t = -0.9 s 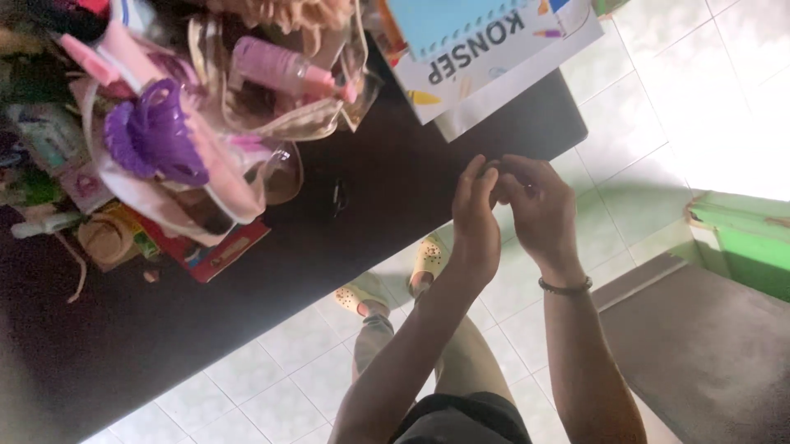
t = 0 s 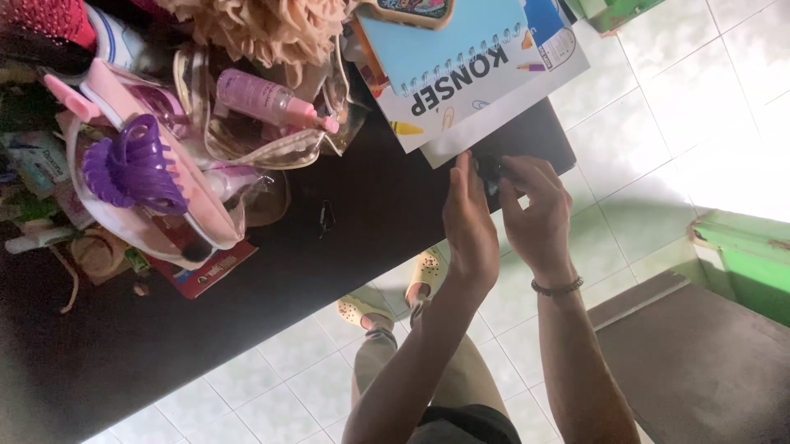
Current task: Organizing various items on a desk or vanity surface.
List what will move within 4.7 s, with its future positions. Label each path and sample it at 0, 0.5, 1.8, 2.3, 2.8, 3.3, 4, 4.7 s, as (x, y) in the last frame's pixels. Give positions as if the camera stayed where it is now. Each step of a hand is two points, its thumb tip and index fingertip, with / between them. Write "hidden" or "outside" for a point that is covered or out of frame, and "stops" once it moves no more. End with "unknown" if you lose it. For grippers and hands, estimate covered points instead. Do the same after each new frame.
small black wristwatch: (490, 176) (490, 166) (485, 222) stops
left hand: (450, 173)/(467, 146) (483, 178)/(477, 152) (272, 409)/(207, 413) (132, 381)/(94, 336) (54, 437)/(64, 368) outside outside outside
right hand: (505, 180)/(505, 160) (495, 186)/(511, 173) (293, 345)/(275, 297) (105, 400)/(115, 353) outside outside/(47, 404) outside outside

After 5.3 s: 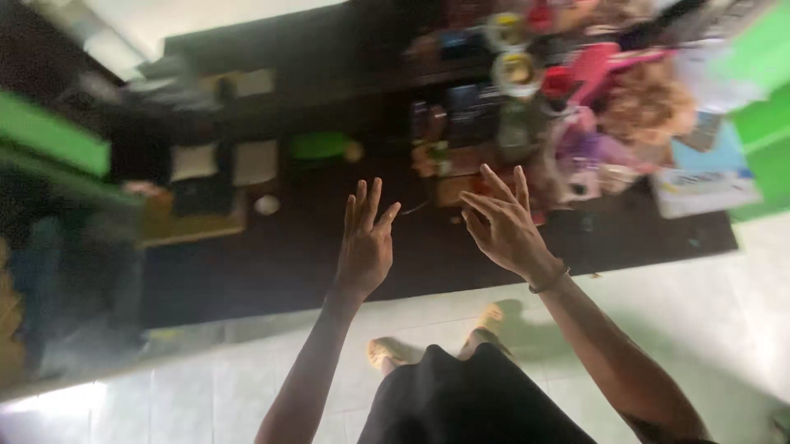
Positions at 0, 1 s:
left hand: (386, 228)/(397, 205) (577, 209)/(588, 175)
right hand: (464, 215)/(461, 194) (688, 214)/(690, 192)

